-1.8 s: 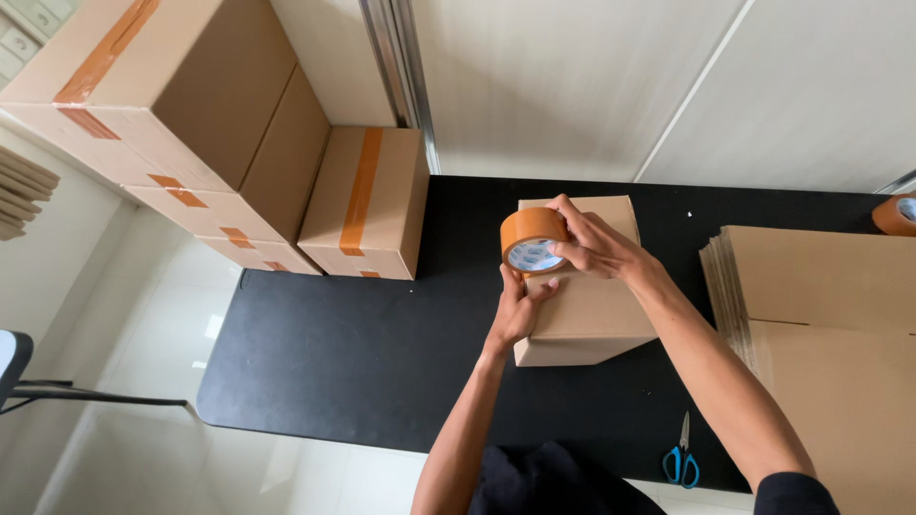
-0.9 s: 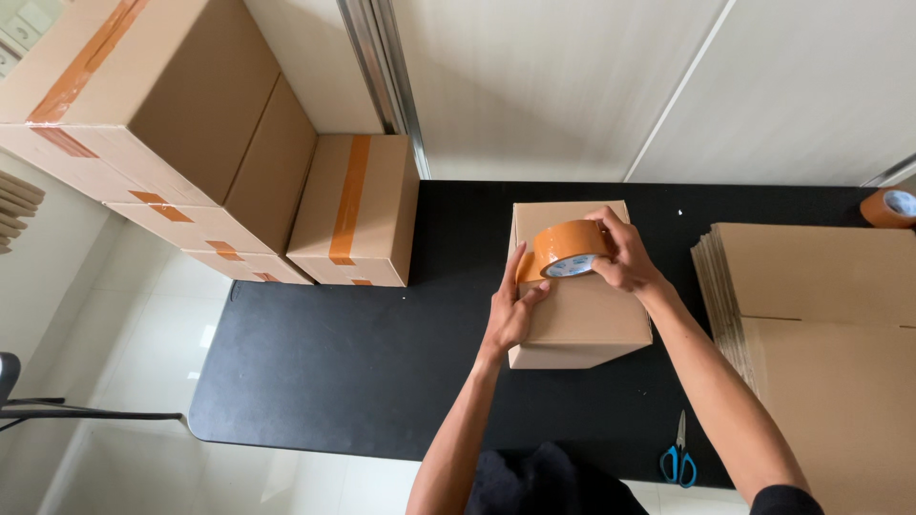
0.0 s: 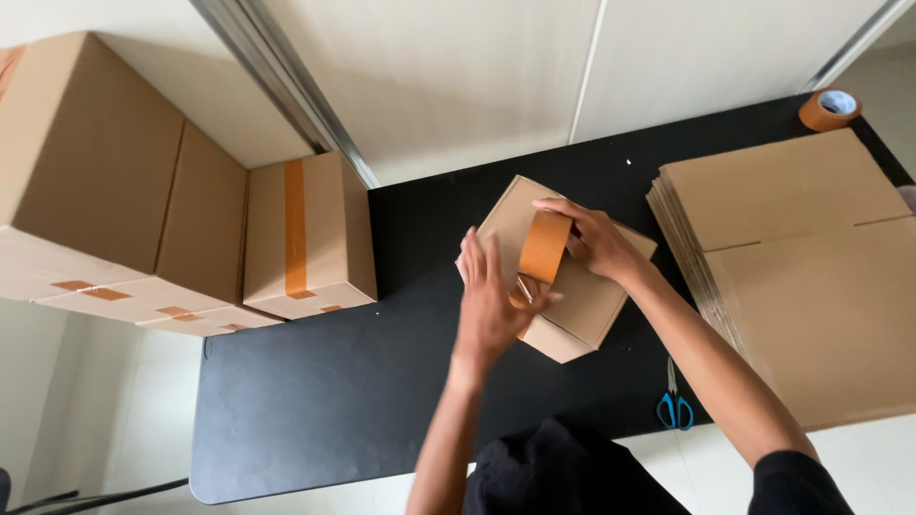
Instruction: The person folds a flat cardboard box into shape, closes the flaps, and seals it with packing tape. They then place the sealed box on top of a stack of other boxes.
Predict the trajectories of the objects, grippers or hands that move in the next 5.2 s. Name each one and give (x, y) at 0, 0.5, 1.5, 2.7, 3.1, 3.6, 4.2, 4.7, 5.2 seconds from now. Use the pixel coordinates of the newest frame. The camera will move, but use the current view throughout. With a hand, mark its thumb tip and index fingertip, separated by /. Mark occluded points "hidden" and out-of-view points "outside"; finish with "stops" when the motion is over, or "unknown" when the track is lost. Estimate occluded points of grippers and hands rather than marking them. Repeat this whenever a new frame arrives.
cardboard box with orange tape: (558, 269) (551, 252) stops
orange packing tape roll: (545, 246) (550, 237) (558, 233) (565, 233) (560, 235) (561, 232) (545, 232) (560, 230) (555, 225)
blue-handled scissors: (673, 401) (673, 401) (673, 401) (673, 401) (673, 401) (673, 401) (670, 393) (682, 344) (637, 274)
left hand: (560, 300)/(492, 233) (539, 274)/(541, 251) (559, 267)/(541, 258) (567, 272)/(569, 243) (567, 274)/(558, 261) (568, 272)/(563, 252) (542, 269)/(544, 242) (575, 264)/(572, 243) (557, 261)/(538, 258)
right hand: (567, 230)/(535, 198) (582, 247)/(590, 201) (531, 320)/(549, 286) (522, 327)/(543, 288) (522, 327)/(545, 285) (634, 351)/(652, 333) (659, 405)/(675, 397) (676, 357)/(684, 335) (653, 291)/(638, 271)

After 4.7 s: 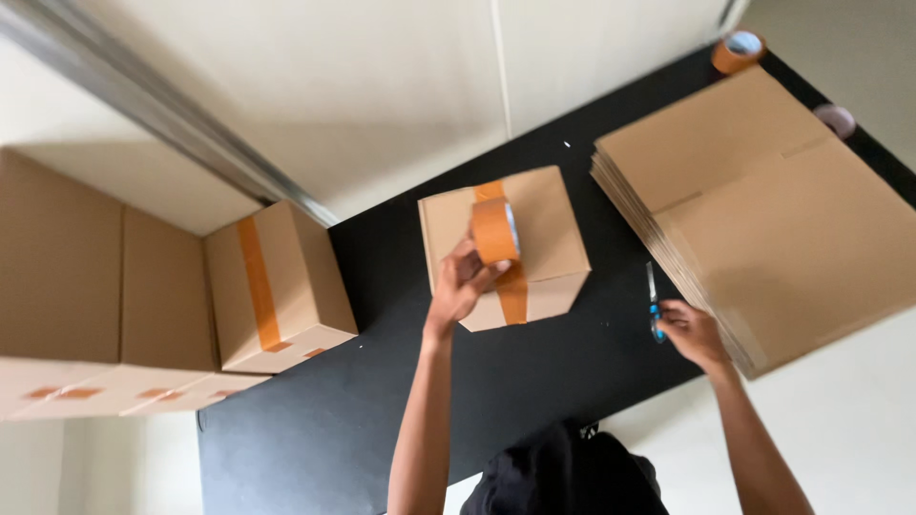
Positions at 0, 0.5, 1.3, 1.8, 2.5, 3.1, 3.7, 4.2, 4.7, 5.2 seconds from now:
orange packing tape roll: (495, 230) (493, 226) (492, 225) (496, 222) (427, 214) (457, 213) (471, 210) (471, 210) (458, 214) (661, 313)
blue-handled scissors: (654, 308) (575, 260) (541, 257) (535, 257) (547, 220) (524, 220) (535, 224) (535, 224) (535, 216) (676, 289)
left hand: (516, 259)/(510, 240) (503, 260)/(486, 261) (505, 260)/(484, 252) (505, 257)/(483, 249) (456, 231)/(442, 207) (477, 239)/(474, 217) (490, 244)/(470, 221) (488, 242)/(462, 235) (488, 244)/(461, 237) (654, 345)/(641, 337)
right hand: (652, 322)/(655, 299) (601, 267)/(585, 251) (552, 275)/(545, 248) (545, 276)/(540, 249) (561, 235)/(552, 212) (536, 234)/(535, 216) (485, 338)/(491, 280) (487, 334)/(483, 259) (531, 239)/(549, 198) (660, 309)/(694, 284)

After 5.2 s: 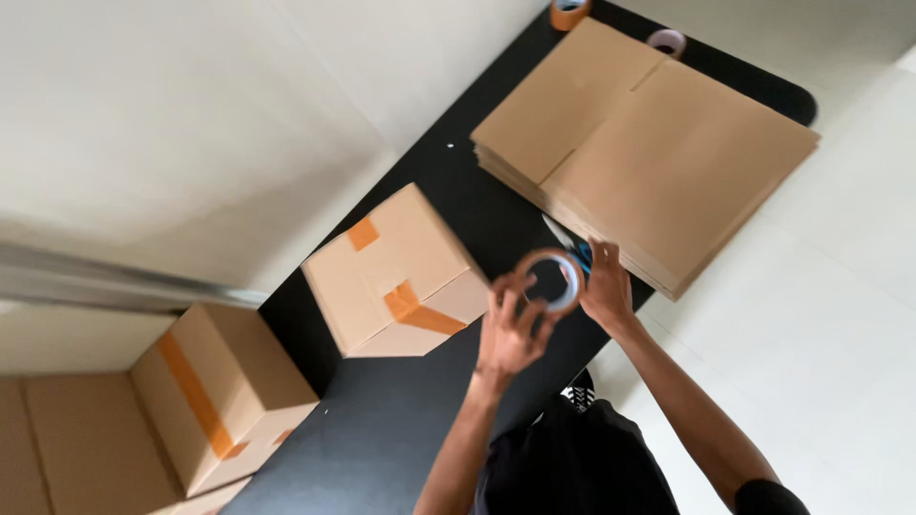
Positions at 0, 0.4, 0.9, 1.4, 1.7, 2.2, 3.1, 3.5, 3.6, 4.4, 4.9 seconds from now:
cardboard box with orange tape: (396, 273) (396, 273) (396, 273) (396, 273) (396, 273) (396, 273) (392, 278) (356, 320) (359, 318) (386, 319) (377, 326)
orange packing tape roll: (550, 282) (546, 323) (551, 329) stops
blue-handled scissors: (574, 248) (595, 309) (593, 306) hidden hidden hidden (565, 346) stops
left hand: (557, 312)/(543, 310) (554, 348)/(544, 341) (566, 372)/(547, 329) (454, 312)/(408, 293) (449, 304)/(401, 282) (442, 309)/(405, 278) (344, 325)/(339, 319) (365, 288)/(331, 281) (377, 295)/(350, 284) (492, 322)/(478, 304) (400, 320)/(368, 306)
right hand: (569, 271)/(589, 237) (588, 323)/(608, 301) (589, 303)/(610, 283) (420, 252)/(410, 229) (422, 260)/(412, 249) (422, 262)/(415, 253) (420, 241)/(437, 227) (437, 301)/(433, 311) (442, 312)/(434, 332) (461, 355)/(432, 386) (480, 266)/(497, 269)

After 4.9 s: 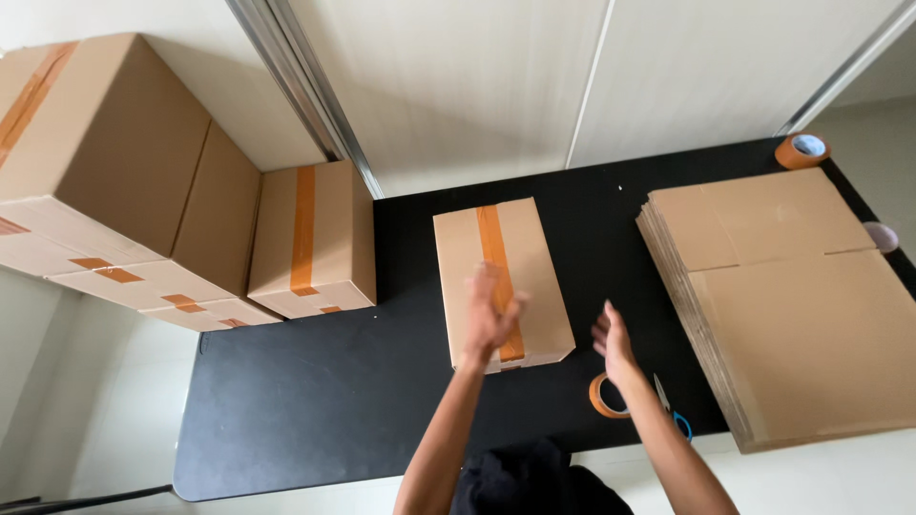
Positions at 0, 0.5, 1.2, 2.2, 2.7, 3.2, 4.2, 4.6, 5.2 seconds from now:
cardboard box with orange tape: (501, 283) (504, 285) (507, 292) (272, 201) (271, 193) (280, 197) (275, 207) (250, 198) (250, 198)
left hand: (527, 293)/(503, 263) (481, 305)/(456, 289) (456, 335)/(449, 322) (205, 245)/(213, 226) (209, 249)/(205, 239) (16, 294)/(35, 286) (49, 280)/(81, 278) (1, 284)/(26, 287) (3, 233)/(14, 233)
right hand: (608, 299)/(606, 311) (556, 291)/(558, 281) (572, 303)/(547, 305) (330, 199)/(339, 196) (318, 193)/(330, 197) (344, 159)/(358, 159) (320, 186)/(324, 173) (282, 176)/(317, 148) (123, 256)/(136, 194)

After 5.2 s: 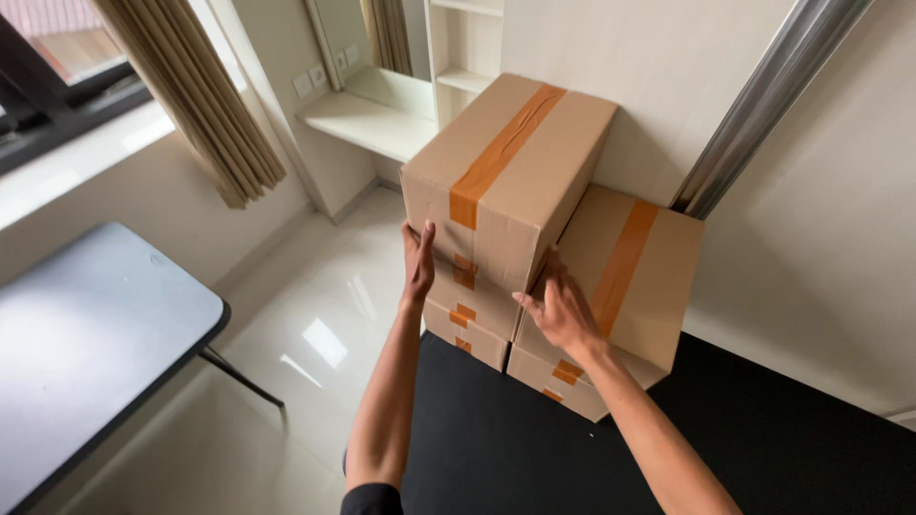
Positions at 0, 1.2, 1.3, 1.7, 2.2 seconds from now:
left hand: (433, 216)/(421, 211) (528, 228)/(515, 192) (528, 230)/(513, 192) stops
right hand: (510, 293)/(547, 244) (637, 281)/(690, 243) (664, 308)/(708, 287) (661, 313)/(695, 299) (564, 339)/(596, 291)

